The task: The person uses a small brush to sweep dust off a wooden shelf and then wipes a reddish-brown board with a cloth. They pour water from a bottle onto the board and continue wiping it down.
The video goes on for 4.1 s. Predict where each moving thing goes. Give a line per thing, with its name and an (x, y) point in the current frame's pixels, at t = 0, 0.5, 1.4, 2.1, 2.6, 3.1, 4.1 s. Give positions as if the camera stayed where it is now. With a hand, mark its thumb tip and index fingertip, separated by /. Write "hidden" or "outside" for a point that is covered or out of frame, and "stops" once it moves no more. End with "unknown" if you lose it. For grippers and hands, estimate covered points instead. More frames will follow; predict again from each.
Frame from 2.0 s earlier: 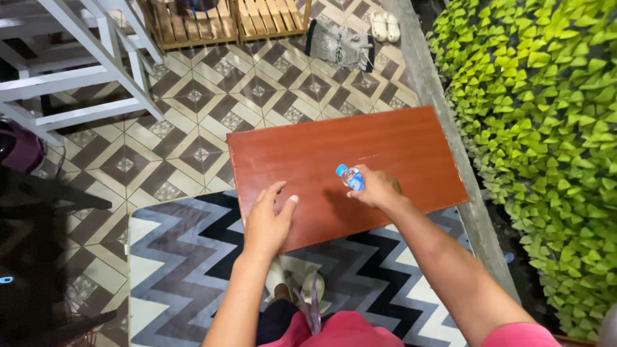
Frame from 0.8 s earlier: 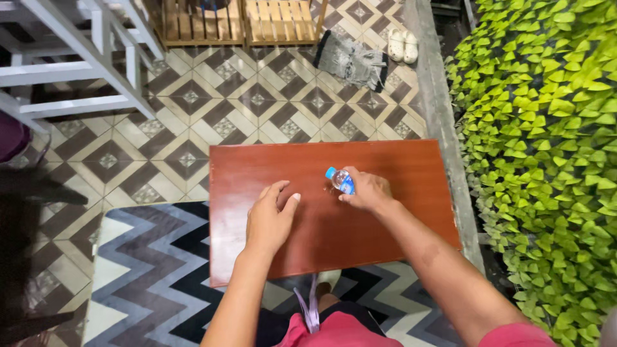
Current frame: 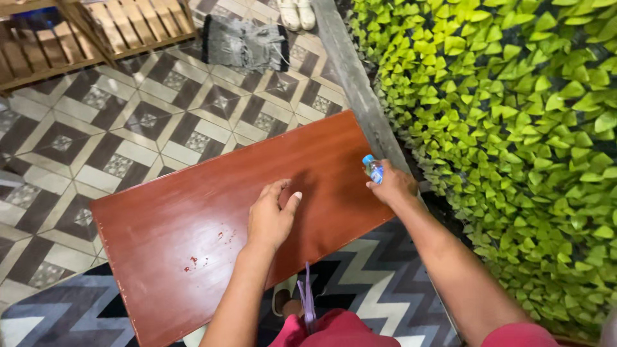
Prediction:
small water bottle with bright blue cap: (374, 171) (372, 194) (184, 219) (272, 162) (372, 138) (338, 185) (220, 311)
left hand: (297, 196)/(287, 181) (291, 200)/(281, 184) (139, 275)/(124, 258) (233, 229)/(217, 215) (305, 197)/(290, 183) (271, 233)/(257, 219) outside
right hand: (369, 185)/(383, 164) (367, 210)/(381, 191) (196, 237)/(185, 201) (279, 181)/(273, 144) (371, 156)/(382, 128) (340, 203)/(342, 173) (237, 323)/(211, 296)

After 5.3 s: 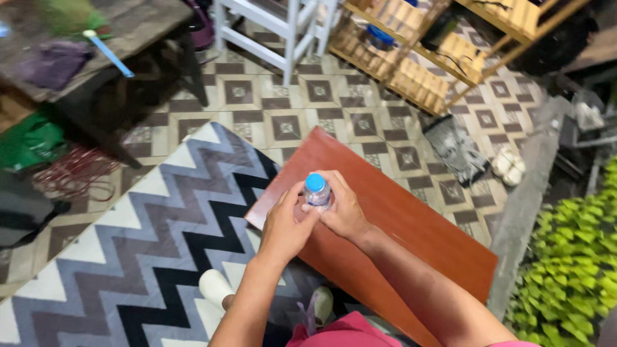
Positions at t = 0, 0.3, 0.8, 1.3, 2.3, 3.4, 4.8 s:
small water bottle with bright blue cap: (317, 194) (219, 195) (61, 124) outside outside outside (10, 11)
purple checked cloth: (53, 64) (53, 64) (53, 64) (53, 64) (59, 56) outside (172, 99)
left hand: (317, 210)/(304, 182) (264, 197)/(241, 171) (154, 140)/(120, 126) (42, 46)/(4, 35) (27, 64)/outside (48, 85)/(30, 77) (186, 111)/(188, 86)
right hand: (304, 208)/(312, 177) (244, 204)/(244, 166) (179, 145)/(163, 106) (96, 54)/(76, 27) (119, 89)/(110, 71) (93, 51)/(82, 38) (221, 134)/(242, 112)

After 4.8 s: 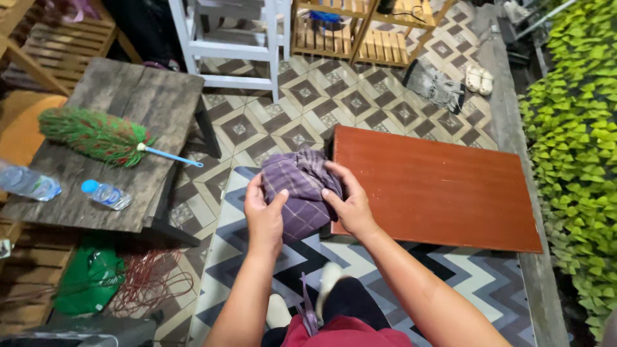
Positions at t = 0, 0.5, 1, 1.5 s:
purple checked cloth: (298, 192) (402, 205) (434, 175) (440, 173)
left hand: (287, 191)/(271, 168) (395, 208)/(404, 168) (410, 181)/(411, 173) (437, 179)/(437, 170)
right hand: (323, 193)/(328, 165) (396, 212)/(397, 193) (444, 186)/(461, 146) (439, 184)/(440, 180)

